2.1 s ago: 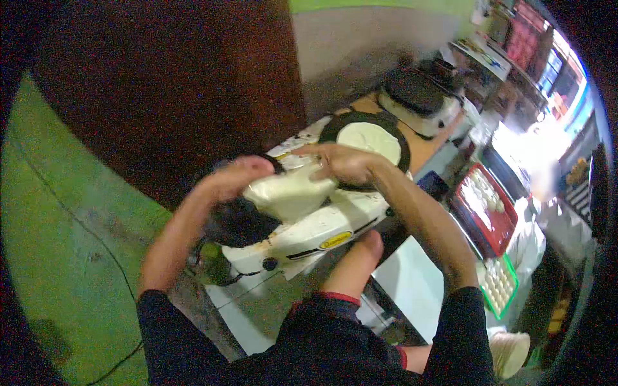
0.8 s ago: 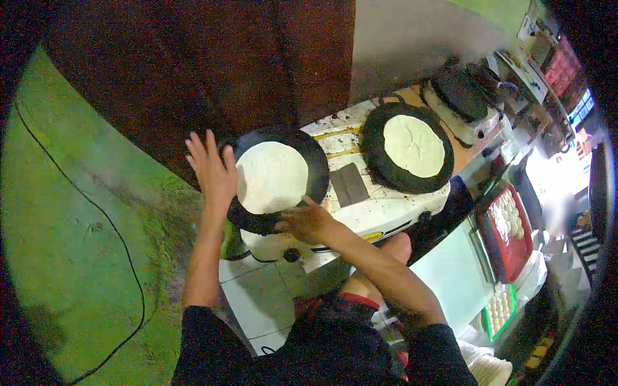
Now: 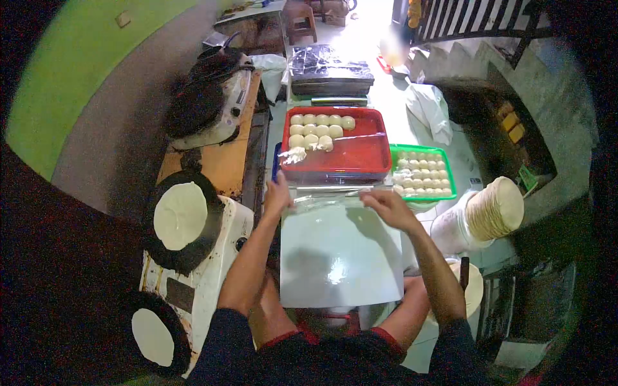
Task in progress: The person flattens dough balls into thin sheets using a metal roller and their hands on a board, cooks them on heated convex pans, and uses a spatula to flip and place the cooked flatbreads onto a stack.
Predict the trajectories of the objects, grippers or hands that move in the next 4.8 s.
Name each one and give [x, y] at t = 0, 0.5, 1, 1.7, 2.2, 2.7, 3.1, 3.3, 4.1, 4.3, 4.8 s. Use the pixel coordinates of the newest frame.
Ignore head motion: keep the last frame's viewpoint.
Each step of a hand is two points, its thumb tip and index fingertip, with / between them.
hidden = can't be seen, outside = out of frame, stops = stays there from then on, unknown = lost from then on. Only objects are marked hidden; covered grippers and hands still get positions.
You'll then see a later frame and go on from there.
piece of pale dough: [296, 154] [297, 155] [323, 199] [334, 241] [344, 249] stops
metal rolling pin: [333, 192] [333, 192] [333, 192] [333, 192] [333, 192] [339, 253] [336, 254] [341, 238] [348, 244] [348, 240] [344, 237]
clear plastic sheet: [330, 179] [327, 243] [329, 243] [332, 237] [344, 251] [340, 249] [341, 253] [340, 252] [342, 247] stops
left hand: [285, 175]/[273, 180] [284, 213]/[272, 188] [290, 193]/[291, 187] [293, 223]/[293, 219] [309, 298]/[314, 287] [331, 302]/[334, 300] [331, 302]/[336, 298] [330, 303]/[335, 300] [330, 302]/[333, 299] [333, 301]/[334, 298] [330, 311]/[334, 298]
right hand: [364, 198]/[360, 195] [294, 157]/[300, 151] [316, 209]/[317, 195] [316, 256]/[327, 230] [391, 221]/[390, 207] [328, 258]/[328, 238] [327, 261]/[325, 242] [330, 248]/[330, 229] [341, 251]/[338, 236] [342, 246]/[339, 229] [339, 236]/[342, 228]

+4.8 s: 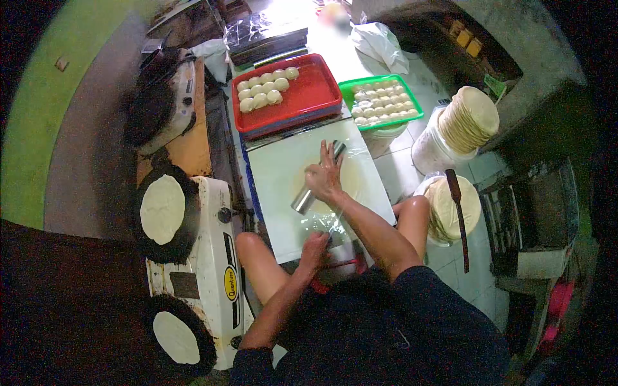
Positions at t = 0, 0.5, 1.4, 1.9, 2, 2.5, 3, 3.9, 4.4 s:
round pale flatbread: [162, 208] [162, 208] [162, 208] [162, 208] [162, 208] [162, 208] [151, 213] [177, 211] [178, 218]
metal rolling pin: [319, 178] [321, 182] [301, 142] [304, 136] stops
long dark spatula: [460, 218] [460, 218] [460, 218] [458, 210] [460, 206] [218, 223] [145, 213] [199, 187] [175, 211]
left hand: [327, 254]/[326, 240] [323, 249]/[325, 241] [322, 192]/[311, 173] [340, 190]/[334, 169] [330, 191]/[320, 169] [275, 235]/[259, 218] [253, 256]/[242, 249] [165, 241]/[165, 202] [121, 209]/[105, 200]
right hand: [310, 175]/[311, 167] [309, 196]/[297, 179] [315, 147]/[313, 123] [460, 240]/[474, 228] [463, 237]/[470, 227] [247, 219]/[238, 214] [174, 208]/[169, 205] [233, 179]/[224, 175] [195, 210]/[181, 206]

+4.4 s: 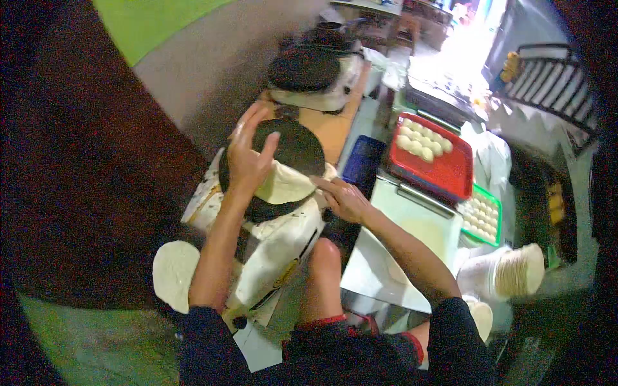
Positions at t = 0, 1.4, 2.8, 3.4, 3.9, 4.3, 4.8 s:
round pale flatbread: [289, 183] [485, 335] [475, 323] stops
long dark spatula: [315, 182] [479, 361] [500, 328] [502, 304] stops
clear plastic sheet: [408, 249] [408, 249] [402, 251] [434, 171] stops
left hand: [275, 136]/[268, 112] [491, 350]/[488, 340] [401, 265]/[403, 255] [438, 218]/[442, 207] [411, 223]/[416, 214] stops
right hand: [330, 196]/[319, 181] [465, 367]/[471, 364] [479, 335]/[483, 332] [429, 221]/[428, 220] [424, 229]/[424, 220] [434, 224]/[430, 217] [433, 229]/[433, 225]

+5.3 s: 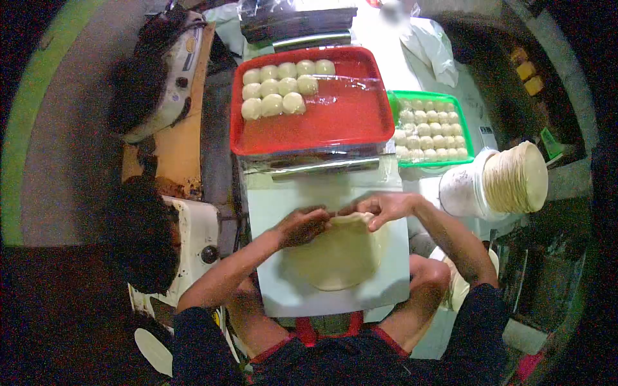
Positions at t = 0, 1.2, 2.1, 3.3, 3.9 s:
piece of pale dough: [336, 249] [79, 236] [128, 239] [139, 233] [135, 234]
left hand: [326, 224]/[328, 218] [76, 252]/[81, 249] [110, 256]/[104, 242] [113, 253]/[105, 239] [104, 272]/[100, 260]
right hand: [366, 233]/[355, 218] [94, 240]/[81, 224] [132, 252]/[133, 243] [125, 237]/[122, 220] [113, 271]/[117, 259]

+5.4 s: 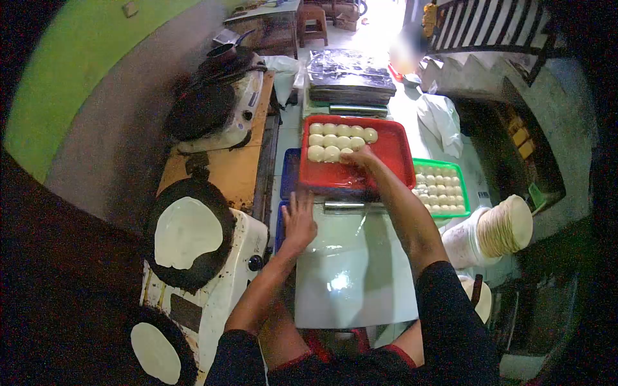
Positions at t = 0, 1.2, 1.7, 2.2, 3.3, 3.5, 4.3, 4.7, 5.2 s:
piece of pale dough: [347, 154] [352, 268] [358, 266] stops
metal rolling pin: [353, 207] [353, 207] [353, 207] [353, 273] [358, 256] [358, 261] [357, 259] [365, 259] [360, 210]
clear plastic sheet: [354, 265] [382, 240] [359, 269] [355, 267] stops
left hand: [313, 221]/[308, 193] [343, 255]/[347, 251] [335, 315]/[340, 310] [343, 324]/[348, 319] [344, 322]/[347, 320] [343, 322]/[345, 318] [342, 324]/[348, 317] [341, 326]/[346, 317] [360, 270]/[355, 248]
right hand: [340, 158]/[349, 156] [339, 282]/[352, 255] [397, 222]/[394, 205] [344, 282]/[339, 266] [347, 270]/[346, 253] [351, 268]/[351, 251] [345, 268]/[345, 240] [358, 280]/[351, 266] [365, 221]/[367, 200]

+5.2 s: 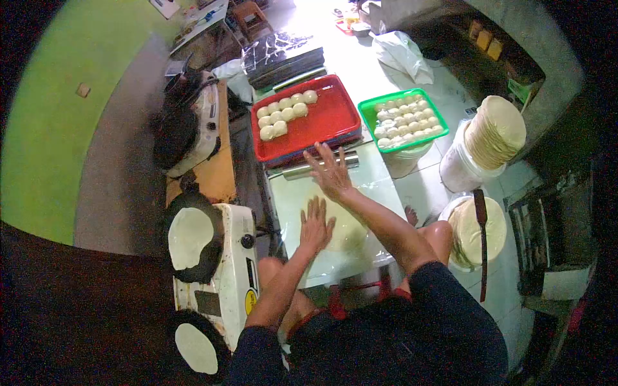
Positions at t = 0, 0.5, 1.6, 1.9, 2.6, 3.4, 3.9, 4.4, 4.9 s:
round pale flatbread: [196, 348] [196, 348] [187, 364] [194, 355] [197, 343] [308, 213] [484, 228] stops
long dark spatula: [483, 242] [484, 232] [202, 360] [201, 359] [224, 340] [351, 251] [498, 274] [494, 248] [486, 242]
left hand: [335, 220]/[324, 200] [350, 224]/[335, 202] [271, 332]/[266, 326] [262, 358]/[264, 348] [197, 347]/[200, 353] [258, 272]/[260, 265] [461, 225]/[459, 231] [468, 258]/[467, 241] [382, 259]/[382, 240]
right hand: [319, 174]/[309, 155] [483, 265]/[501, 256] [206, 355]/[199, 356] [217, 348]/[208, 349] [249, 334]/[237, 334] [391, 279]/[378, 261] [500, 283]/[499, 269] [502, 271]/[502, 269] [484, 267]/[492, 259]

